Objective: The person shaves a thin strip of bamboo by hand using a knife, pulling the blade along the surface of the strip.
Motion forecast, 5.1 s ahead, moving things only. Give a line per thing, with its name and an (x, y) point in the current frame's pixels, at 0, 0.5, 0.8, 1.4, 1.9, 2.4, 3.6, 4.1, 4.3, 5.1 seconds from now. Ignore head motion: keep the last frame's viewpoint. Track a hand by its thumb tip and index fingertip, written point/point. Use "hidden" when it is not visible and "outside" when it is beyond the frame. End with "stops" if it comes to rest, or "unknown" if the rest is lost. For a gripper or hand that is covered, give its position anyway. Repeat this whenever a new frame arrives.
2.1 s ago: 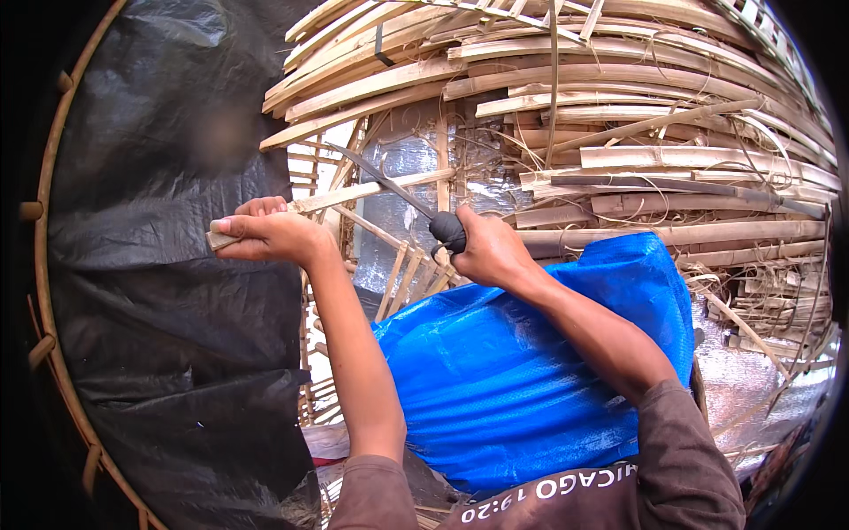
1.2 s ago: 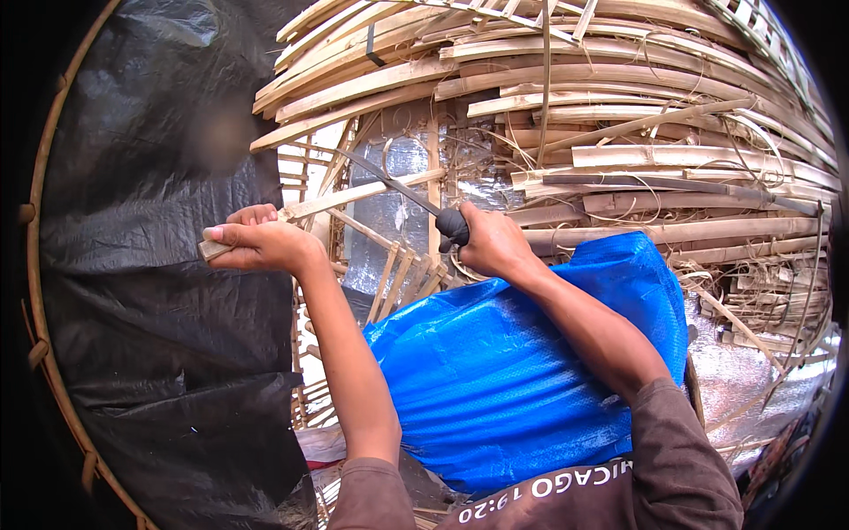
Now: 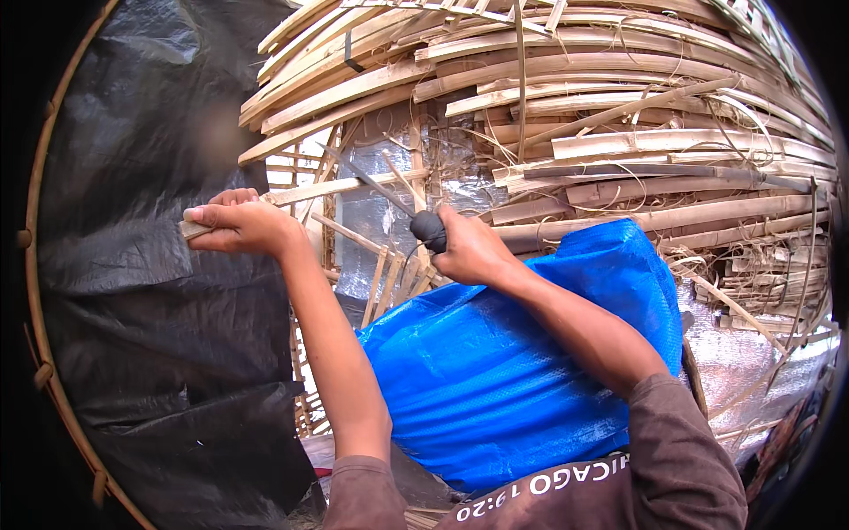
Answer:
long knife with black wrapped handle: (394, 200) (366, 209) (337, 227) (360, 225) (379, 209) (366, 204) (382, 193) (351, 217) (418, 197) (430, 197)
left hand: (191, 211)/(206, 210) (194, 228)/(211, 227) (204, 231)/(224, 231) (201, 234)/(215, 228) (208, 232)/(222, 224) (210, 214)/(221, 209) (213, 192)/(226, 188) (205, 221)/(222, 216) (208, 215)/(221, 212) (195, 209)/(229, 203)
right hand: (446, 253)/(448, 231) (426, 265)/(424, 238) (405, 281)/(400, 248) (434, 271)/(425, 239) (446, 255)/(441, 232) (429, 250)/(426, 227) (437, 254)/(439, 230) (422, 268)/(418, 237) (459, 247)/(462, 224) (458, 239)/(460, 223)

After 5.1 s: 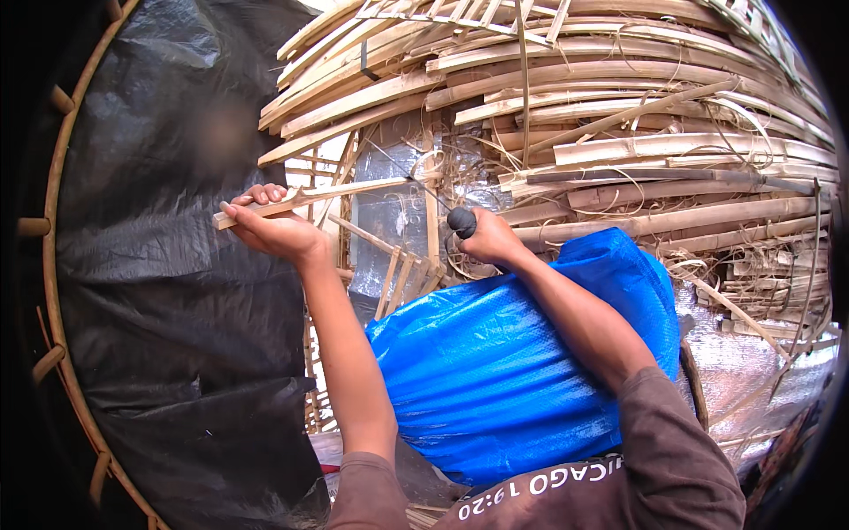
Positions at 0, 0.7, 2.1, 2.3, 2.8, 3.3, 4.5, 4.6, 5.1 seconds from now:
long knife with black wrapped handle: (440, 201) (418, 192) (418, 200) (366, 198) (426, 206) (430, 218) (439, 209) (450, 207) (409, 201)
thin bamboo strip: (326, 192) (307, 188) (297, 192) (299, 192) (302, 202) (308, 199) (302, 175) stops
left hand: (222, 209)/(253, 204) (188, 213)/(235, 205) (183, 215)/(227, 207) (184, 210)/(228, 201) (189, 228)/(232, 219) (197, 219)/(244, 211) (187, 187)/(223, 174) (195, 190)/(228, 168) (191, 189)/(235, 165)
right hand: (467, 241)/(469, 226) (444, 246)/(447, 236) (446, 254)/(449, 245) (417, 252)/(417, 225) (452, 255)/(456, 243) (469, 263)/(474, 241) (473, 253)/(479, 229) (483, 247)/(490, 227) (457, 255)/(461, 225)

